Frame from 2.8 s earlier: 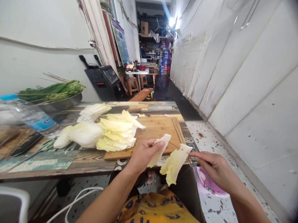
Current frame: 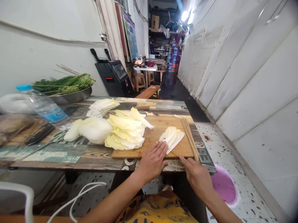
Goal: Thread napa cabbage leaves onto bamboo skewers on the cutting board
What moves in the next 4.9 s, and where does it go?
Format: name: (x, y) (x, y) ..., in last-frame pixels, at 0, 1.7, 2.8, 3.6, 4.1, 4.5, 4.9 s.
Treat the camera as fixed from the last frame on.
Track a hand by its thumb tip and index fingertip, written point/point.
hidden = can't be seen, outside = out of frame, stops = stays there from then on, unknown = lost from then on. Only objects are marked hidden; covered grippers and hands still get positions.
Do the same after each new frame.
bamboo skewer with cabbage leaves: (173, 139) (169, 136) (182, 134) (182, 134) (182, 134) (182, 134) (183, 130)
small napa cabbage heart: (74, 130) (60, 114) (165, 132) (166, 131) (164, 138) (161, 137) (161, 137)
curved napa cabbage leaf: hidden hidden hidden hidden (153, 125) (144, 129) (166, 151)
left hand: (168, 161)/(169, 146) (68, 124)/(71, 117) (159, 138)/(158, 137) (154, 136)/(156, 130) (146, 131)/(150, 130) (140, 129)/(139, 126) (166, 141)/(168, 143)
right hand: (188, 164)/(179, 156) (179, 153)/(176, 147) (167, 148)/(164, 140) (156, 145)/(156, 134) (156, 146)/(156, 136) (178, 149)/(177, 146) (192, 139)/(189, 139)

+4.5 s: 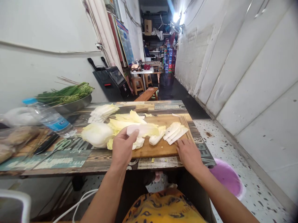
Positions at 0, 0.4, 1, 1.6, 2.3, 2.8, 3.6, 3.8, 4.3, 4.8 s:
bamboo skewer with cabbage leaves: (176, 133) (179, 127) (183, 159) (188, 174) (188, 175) (188, 175) (186, 177) (188, 177) (181, 170) (182, 170)
curved napa cabbage leaf: (142, 130) (165, 148) (157, 152) (153, 159) (153, 165) (152, 167) (152, 168) (153, 168) (158, 159) (160, 162)
left hand: (138, 129)/(137, 128) (163, 139)/(167, 141) (160, 147)/(161, 140) (154, 158)/(158, 155) (157, 162)/(160, 160) (157, 166)/(160, 162) (157, 166)/(161, 162) (158, 164)/(162, 163) (161, 152)/(164, 153) (165, 152)/(168, 154)
right hand: (177, 146)/(176, 144) (190, 135)/(187, 136) (208, 164)/(201, 162) (222, 178)/(207, 173) (225, 181)/(209, 174) (226, 181)/(211, 175) (226, 184)/(210, 177) (226, 187)/(211, 178) (214, 176)/(203, 171) (208, 168)/(201, 168)

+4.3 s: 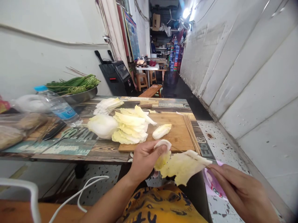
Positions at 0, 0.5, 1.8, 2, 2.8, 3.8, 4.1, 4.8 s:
bamboo skewer with cabbage leaves: (187, 165) (187, 164) (192, 161) (190, 163) (190, 166) (185, 147) (187, 124) (187, 136)
curved napa cabbage leaf: (162, 154) (164, 156) (161, 155) (161, 156) (164, 158) (172, 142) (178, 120) (180, 131)
left hand: (166, 146)/(168, 149) (170, 148)/(172, 150) (163, 144)/(166, 143) (164, 145)/(167, 144) (169, 149)/(170, 147) (164, 144)/(163, 136) (163, 145)/(164, 136) (181, 153)/(180, 138)
right hand: (217, 175)/(207, 169) (213, 166)/(205, 166) (215, 164)/(210, 165) (213, 164)/(208, 167) (213, 168)/(207, 168) (206, 150)/(201, 152) (197, 138)/(194, 137) (192, 154)/(187, 151)

